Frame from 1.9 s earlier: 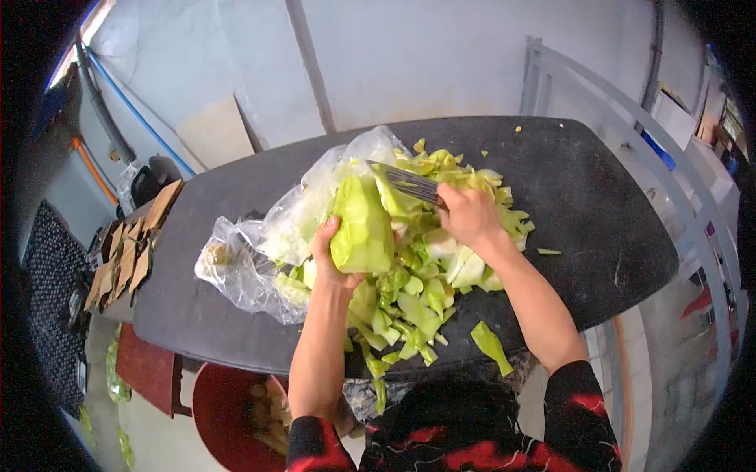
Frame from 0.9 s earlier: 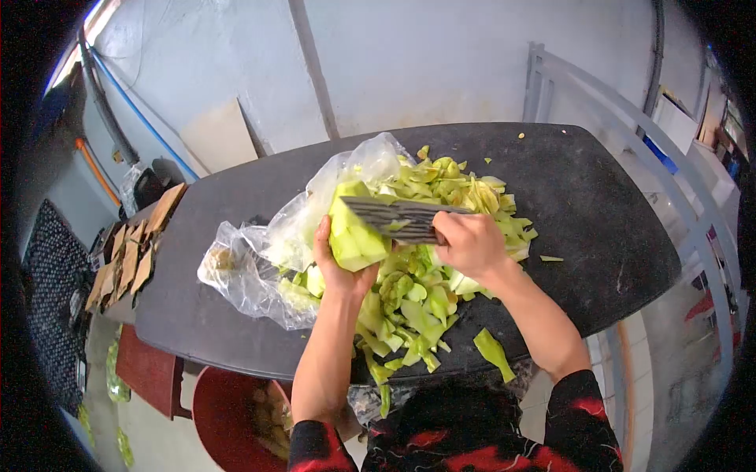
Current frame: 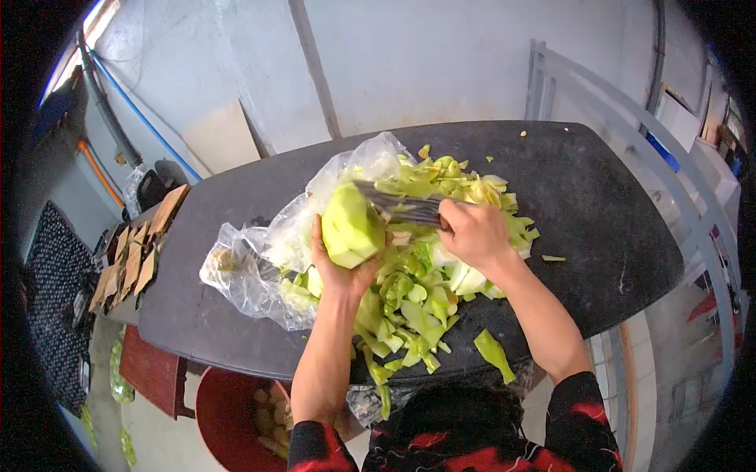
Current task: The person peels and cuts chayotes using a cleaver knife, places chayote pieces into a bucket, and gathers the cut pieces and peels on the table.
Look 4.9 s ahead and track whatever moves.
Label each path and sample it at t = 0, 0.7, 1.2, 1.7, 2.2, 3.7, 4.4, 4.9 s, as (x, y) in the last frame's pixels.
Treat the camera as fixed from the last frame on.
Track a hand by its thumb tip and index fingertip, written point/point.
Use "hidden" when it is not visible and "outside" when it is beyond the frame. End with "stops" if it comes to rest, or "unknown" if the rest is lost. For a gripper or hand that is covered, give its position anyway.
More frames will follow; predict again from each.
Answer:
cleaver with striped blade: (404, 206) (390, 237) (386, 235) (405, 202) (364, 265) (398, 203) (365, 266) (390, 212)
left hand: (309, 217)/(353, 196) (310, 218)/(344, 200) (317, 226)/(353, 205) (314, 232)/(366, 202) (307, 228)/(336, 208) (314, 232)/(363, 199) (315, 228)/(348, 206) (305, 233)/(347, 205)
right hand: (444, 222)/(450, 219) (429, 242)/(435, 244) (427, 249)/(432, 243) (445, 223)/(449, 219) (410, 265)/(419, 262) (440, 221)/(445, 217) (415, 259)/(425, 263) (432, 232)/(435, 228)

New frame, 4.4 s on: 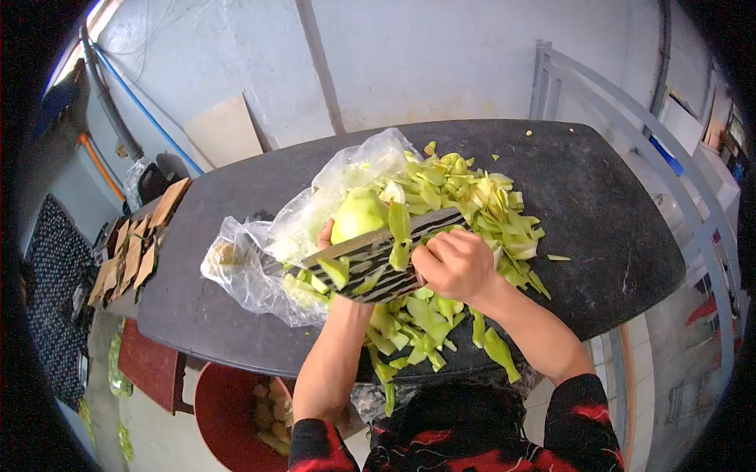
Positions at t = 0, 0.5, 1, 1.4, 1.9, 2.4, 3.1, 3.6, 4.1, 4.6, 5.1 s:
pale green chayote: (359, 221) (360, 231) (373, 229) (364, 230) (357, 229) (367, 215) (366, 203) (358, 226) (364, 215) (364, 210) (368, 227)
cleaver with striped blade: (373, 262) (399, 207) (413, 192) (406, 209) (397, 224) (368, 268) (382, 240) (404, 199) (363, 281) (367, 268) (387, 227)
left hand: (322, 223)/(356, 200) (312, 227)/(355, 199) (323, 224)/(375, 193) (314, 227)/(359, 196) (325, 220)/(353, 202) (330, 222)/(368, 198) (321, 227)/(352, 202) (318, 220)/(352, 199) (329, 224)/(366, 200) (318, 226)/(352, 203) (317, 230)/(358, 202)
right hand: (425, 256)/(435, 260) (441, 228)/(445, 225) (453, 215)/(460, 215) (443, 226)/(448, 228) (441, 233)/(448, 234) (420, 262)/(432, 265) (431, 245)/(435, 242) (444, 219)/(450, 214) (413, 276)/(428, 277) (426, 265)/(435, 265) (432, 237)/(442, 240)

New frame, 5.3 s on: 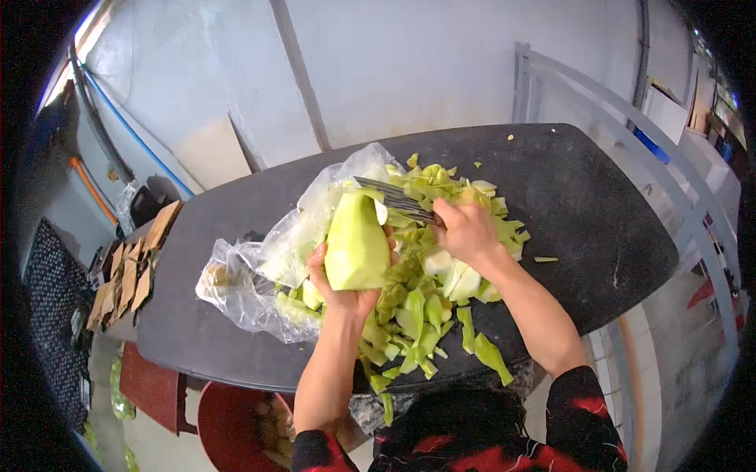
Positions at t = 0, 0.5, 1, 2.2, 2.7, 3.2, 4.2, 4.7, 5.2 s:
pale green chayote: (357, 243) (349, 250) (338, 239) (346, 229) (357, 249) (363, 247) (338, 233) (343, 241) (339, 244)
cleaver with striped blade: (398, 201) (383, 222) (393, 203) (356, 281) (384, 225) (394, 204) (371, 264) (358, 286) (378, 250)
left hand: (312, 245)/(364, 213) (308, 239)/(341, 218) (296, 242)/(333, 214) (311, 247)/(348, 221) (321, 248)/(358, 223) (324, 248)/(369, 221) (302, 238)/(337, 217) (311, 237)/(350, 218) (309, 238)/(344, 218)
right hand: (438, 221)/(443, 216) (423, 229)/(430, 229) (432, 224)/(437, 222) (406, 277)/(417, 276) (422, 237)/(428, 236) (435, 222)/(438, 220) (412, 265)/(420, 261) (405, 278)/(414, 276) (418, 256)/(427, 255)

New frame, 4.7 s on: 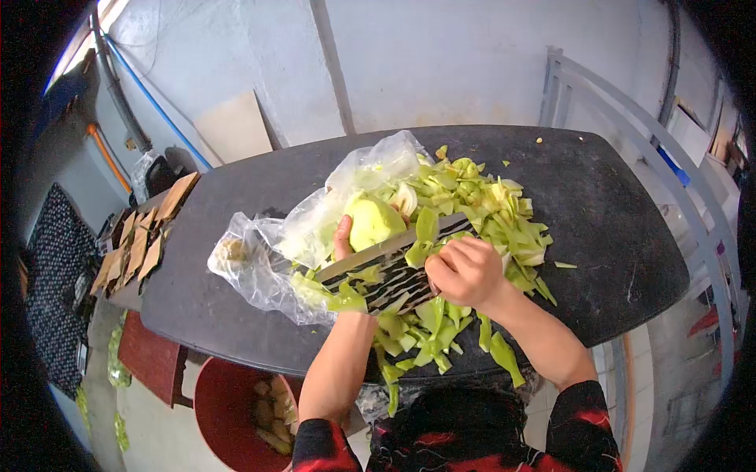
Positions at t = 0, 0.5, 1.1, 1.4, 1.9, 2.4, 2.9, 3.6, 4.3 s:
pale green chayote: (374, 224) (368, 228) (386, 214) (384, 235) (385, 231) (382, 226) (373, 239) (381, 218) (393, 248)
cleaver with striped blade: (385, 273) (408, 238) (397, 253) (417, 226) (428, 194) (382, 271) (406, 235) (398, 254) (418, 213)
left hand: (341, 217)/(383, 202) (339, 218)/(375, 202) (356, 224)/(391, 211) (347, 225)/(388, 209) (347, 218)/(385, 200) (354, 214)/(393, 205) (344, 223)/(376, 208) (348, 221)/(386, 204) (366, 226)/(401, 208)
right hand: (435, 269)/(445, 267) (448, 247)/(458, 247) (447, 262)/(454, 258) (456, 241)/(460, 237) (464, 220)/(470, 214) (430, 266)/(441, 267) (443, 247)/(452, 251) (446, 262)/(450, 260) (456, 229)/(461, 226)

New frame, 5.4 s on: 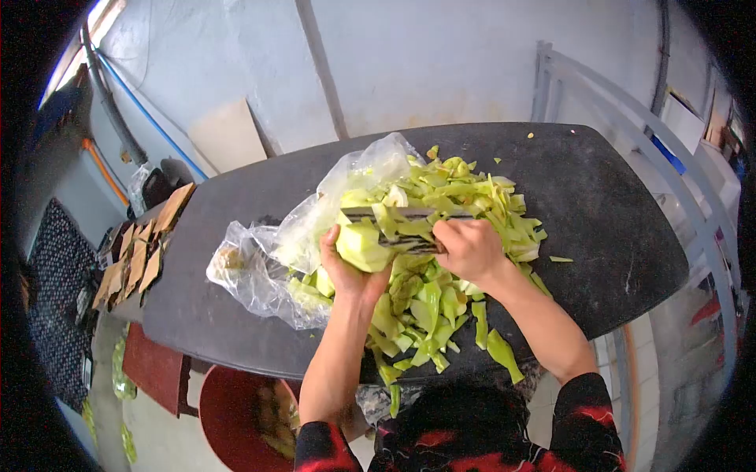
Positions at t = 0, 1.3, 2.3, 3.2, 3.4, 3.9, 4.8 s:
pale green chayote: (364, 240) (380, 232) (354, 232) (372, 238) (380, 246) (360, 233) (357, 219)
cleaver with striped blade: (398, 229) (426, 192) (397, 240) (412, 221) (401, 227) (398, 239) (389, 256)
left hand: (327, 227)/(360, 204) (349, 233)/(389, 202) (325, 223)/(356, 201) (330, 227)/(371, 206) (335, 234)/(380, 209) (321, 227)/(354, 205) (323, 228)/(349, 211)
right hand: (437, 244)/(443, 243) (466, 225)/(465, 206) (436, 246)/(443, 245) (451, 233)/(454, 228) (447, 235)/(448, 230) (446, 246)/(450, 244) (438, 258)/(445, 257)

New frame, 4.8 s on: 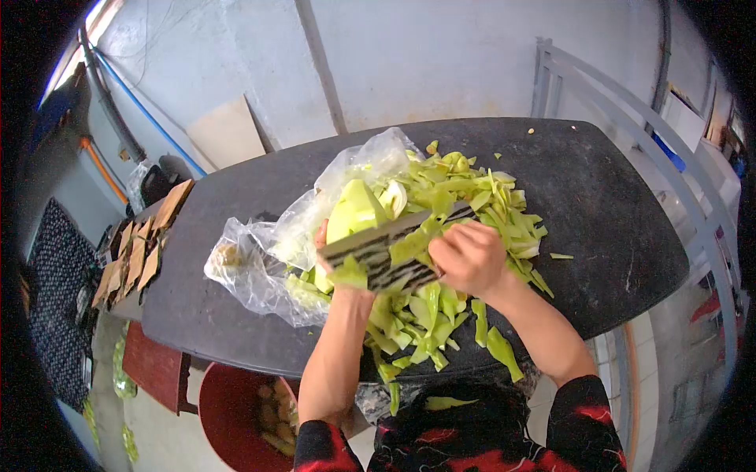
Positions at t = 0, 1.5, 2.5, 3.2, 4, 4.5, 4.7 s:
pale green chayote: (356, 215) (372, 231) (346, 265) (362, 276) stops
cleaver with striped blade: (387, 253) (429, 190) (431, 201) (436, 194) (455, 204) (447, 208) (433, 198)
left hand: (320, 224)/(347, 207) (345, 212)/(359, 212) (321, 220)/(310, 216) (379, 221)/(396, 165) (435, 192)/(477, 184) (448, 190)/(482, 175) (398, 166)/(430, 132)
right hand: (438, 255)/(445, 254) (462, 215)/(470, 207) (457, 226)/(470, 212) (468, 213)/(475, 206) (465, 211)/(470, 212) (461, 217)/(465, 219) (466, 213)/(469, 213)

